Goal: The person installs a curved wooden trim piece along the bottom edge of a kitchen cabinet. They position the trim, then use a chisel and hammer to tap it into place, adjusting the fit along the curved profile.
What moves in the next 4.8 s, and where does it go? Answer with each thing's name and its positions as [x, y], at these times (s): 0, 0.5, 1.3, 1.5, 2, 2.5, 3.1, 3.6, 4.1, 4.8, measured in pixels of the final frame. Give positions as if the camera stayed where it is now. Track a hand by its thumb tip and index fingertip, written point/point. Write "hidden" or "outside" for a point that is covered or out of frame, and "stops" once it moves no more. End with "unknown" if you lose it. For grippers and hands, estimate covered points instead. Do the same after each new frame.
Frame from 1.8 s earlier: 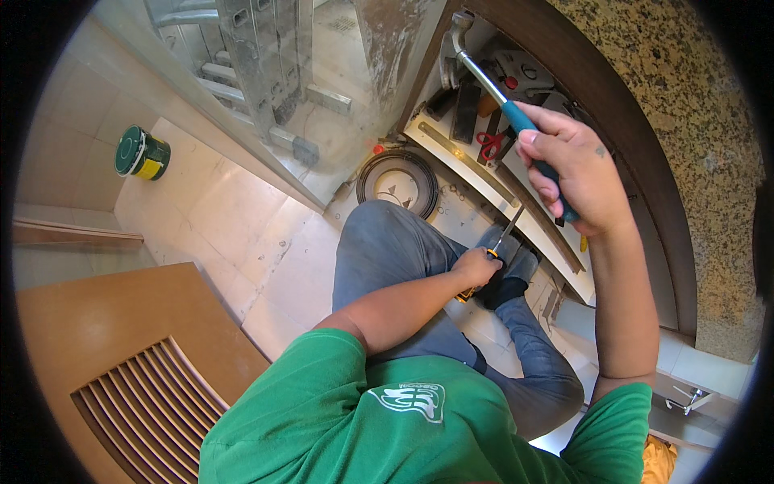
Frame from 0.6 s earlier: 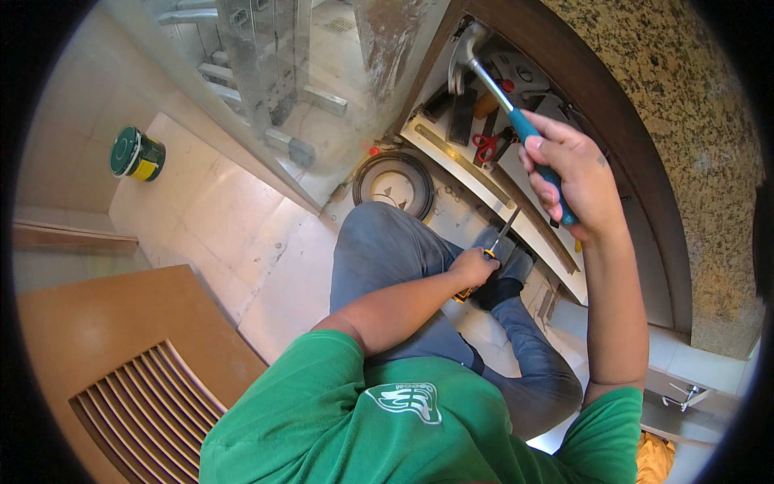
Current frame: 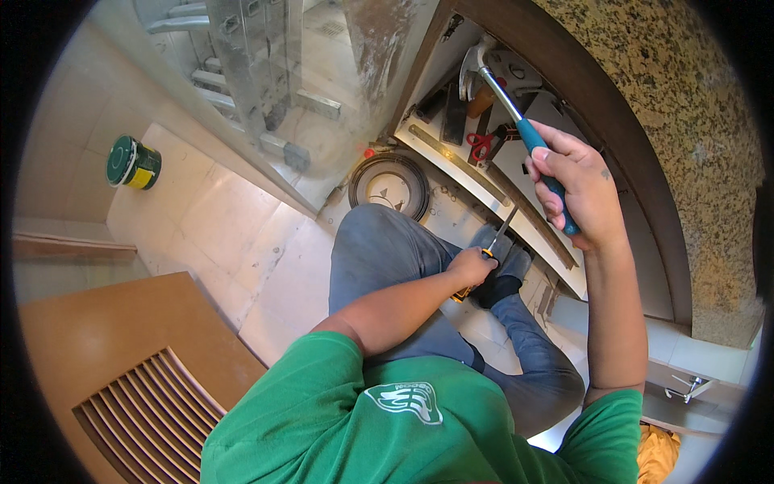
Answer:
claw hammer with teal handle: [524, 125] [520, 169] [514, 340] [511, 334] [509, 330] [505, 330] [506, 332] [505, 331] [503, 328] [520, 323]
chisel with black and yellow handle: [487, 252] [486, 252] [503, 288] [503, 292] [507, 289] [502, 288] [502, 290] [500, 290] [497, 288] [512, 272]
left hand: [496, 262]/[480, 265] [496, 263]/[481, 266] [516, 297]/[504, 301] [511, 295]/[496, 295] [428, 8]/[436, 11] [417, 0]/[450, 3] [416, 4]/outside outside/[426, 8] [418, 1]/[431, 8] [505, 233]/[497, 239]
right hand: [537, 156]/[521, 130] [538, 199]/[520, 175] [517, 324]/[509, 306] [504, 328]/[498, 309] [502, 321]/[498, 306] [500, 321]/[496, 307] [499, 321]/[496, 308] [498, 321]/[494, 308] [496, 320]/[492, 308] [512, 312]/[505, 294]

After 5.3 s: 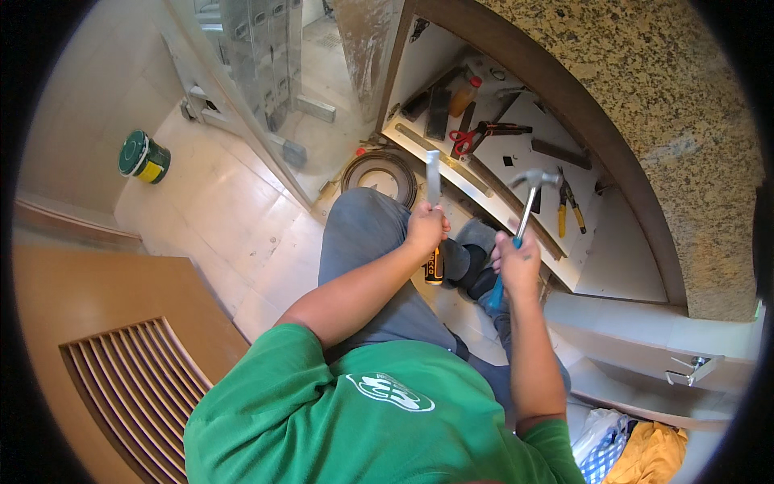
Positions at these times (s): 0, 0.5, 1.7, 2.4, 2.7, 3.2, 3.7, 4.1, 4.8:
claw hammer with teal handle: [516, 242] [412, 112] [384, 82] [386, 94] [390, 93] [427, 109] [441, 122] [451, 124] [519, 265]
chisel with black and yellow handle: [433, 220] [435, 258] [430, 268] [425, 273] [427, 272] [430, 259] [433, 258] [433, 251] [439, 239]
left hand: [444, 206]/[444, 213] [458, 227]/[459, 219] [463, 233]/[458, 215] [461, 229]/[457, 217] [461, 227]/[459, 218] [460, 225]/[458, 220] [462, 225]/[459, 222] [456, 225]/[455, 227] [450, 227]/[446, 234]
right hand: [498, 231]/[505, 218] [411, 96]/[405, 96] [401, 46]/[393, 51] [401, 61]/[392, 66] [405, 61]/[395, 66] [444, 74]/[434, 78] [456, 87]/[445, 92] [460, 90]/[449, 94] [521, 244]/[517, 247]

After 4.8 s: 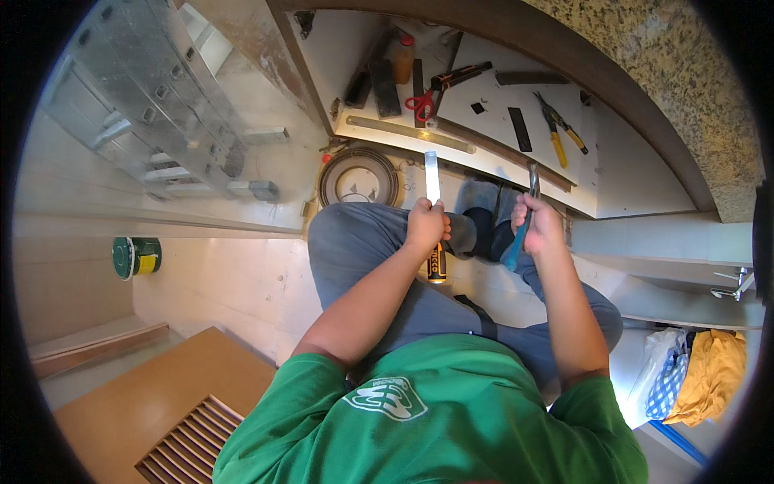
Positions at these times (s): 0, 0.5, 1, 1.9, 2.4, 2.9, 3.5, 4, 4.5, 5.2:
claw hammer with teal handle: [526, 218] [531, 216] [542, 147] [536, 141] stops
chisel with black and yellow handle: [434, 218] [436, 220] [435, 219] [470, 222] [540, 263] [510, 250] [508, 245] [505, 249] stops
left hand: [440, 202]/[439, 210] [442, 203]/[442, 213] [442, 204]/[440, 214] [474, 211]/[469, 216] [283, 15]/[299, 13] [259, 13]/outside [247, 4]/[261, 0] [281, 2]/outside [460, 14]/[452, 15] [567, 73]/[563, 62]
right hand: [521, 193]/[518, 198] [525, 199]/[523, 198] [535, 141]/[536, 141] [464, 269]/[462, 254] [527, 295]/[529, 289] [506, 287]/[509, 280] [506, 284]/[507, 272] [502, 288]/[505, 279] [509, 291]/[515, 287] [506, 289]/[509, 282]

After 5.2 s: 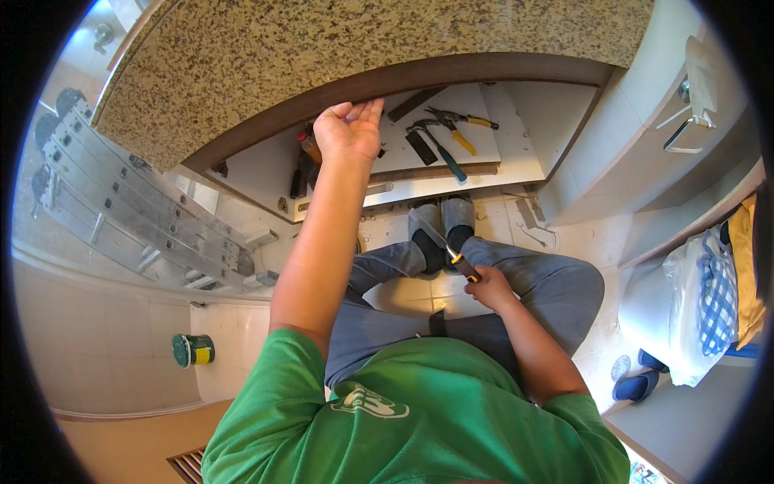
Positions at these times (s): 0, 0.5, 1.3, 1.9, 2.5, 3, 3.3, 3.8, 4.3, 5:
chisel with black and yellow handle: [452, 255] [455, 255] [454, 260] [452, 256] [449, 251] [457, 248] [426, 257] [430, 255] [422, 179] [404, 134]
left hand: [345, 104]/[354, 93] [368, 97]/[375, 84] [381, 114]/[387, 94] [479, 199]/[487, 157] [514, 480]/[492, 466] [374, 243]/[379, 253] [383, 203]/[385, 194] [333, 191]/[367, 195] [373, 191]/[387, 192] [373, 111]/[387, 124]
right hand: [465, 289]/[470, 282] [468, 290]/[472, 282] [468, 294]/[471, 287] [469, 293]/[475, 287] [471, 295]/[479, 291] [461, 289]/[458, 278] [447, 296]/[445, 285] [442, 295]/[444, 284] [446, 211]/[449, 184] [435, 149]/[444, 135]

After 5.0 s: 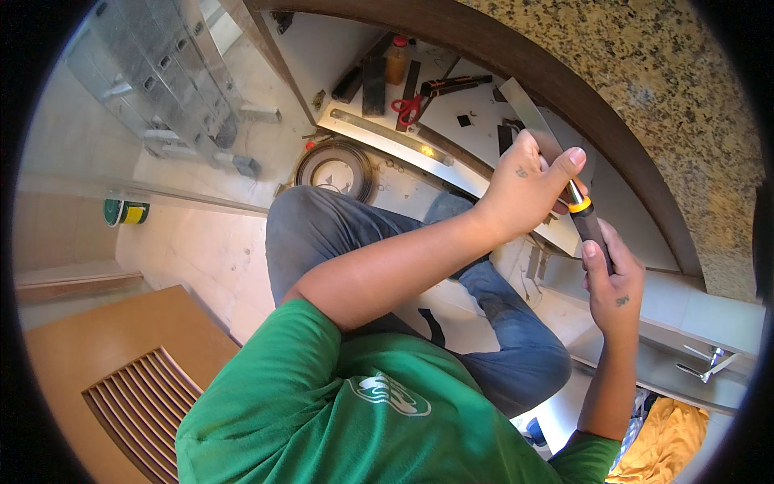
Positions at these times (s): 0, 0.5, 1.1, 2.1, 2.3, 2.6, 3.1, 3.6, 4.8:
chisel with black and yellow handle: [572, 191] [579, 187] [573, 177] [590, 188] [593, 189] [583, 178] [590, 184] [589, 180] [576, 196]
left hand: [580, 150]/[561, 158] [570, 127]/[571, 159] [556, 114]/[555, 139] [578, 133]/[580, 159] [581, 133]/[584, 160] [571, 123]/[570, 144] [575, 124]/[576, 144] [570, 120]/[570, 139] [545, 128]/[563, 153]
right hand: [587, 241]/[592, 222] [598, 241]/[599, 219] [600, 232]/[600, 206] [612, 239]/[612, 215] [613, 239]/[614, 215] [609, 233]/[609, 209] [610, 230]/[611, 208] [607, 225]/[610, 201] [589, 245]/[597, 206]

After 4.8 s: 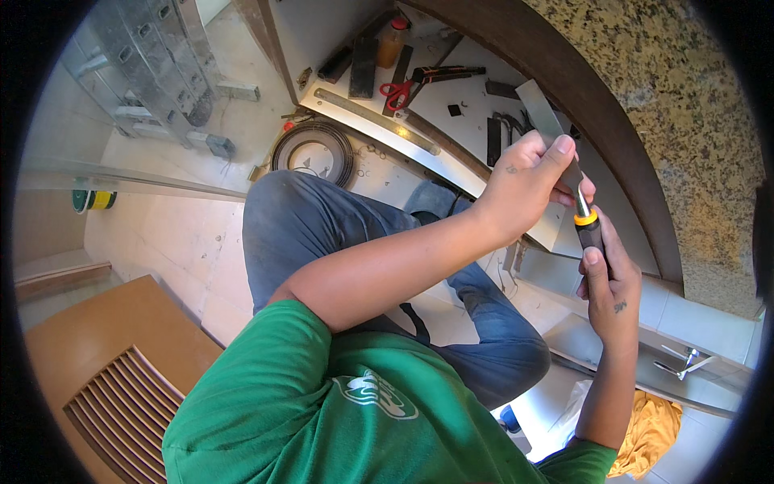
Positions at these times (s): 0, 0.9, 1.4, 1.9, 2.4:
chisel with black and yellow handle: [579, 202] [588, 189] [591, 187] [587, 180] [596, 187]
left hand: [559, 134]/[570, 159] [556, 113]/[569, 141] [562, 119]/[573, 143] [555, 109]/[570, 135] [570, 119]/[580, 143]
right hand: [587, 250]/[595, 213] [601, 226]/[601, 195] [605, 228]/[606, 198] [606, 223]/[606, 193] [606, 220]/[607, 193]

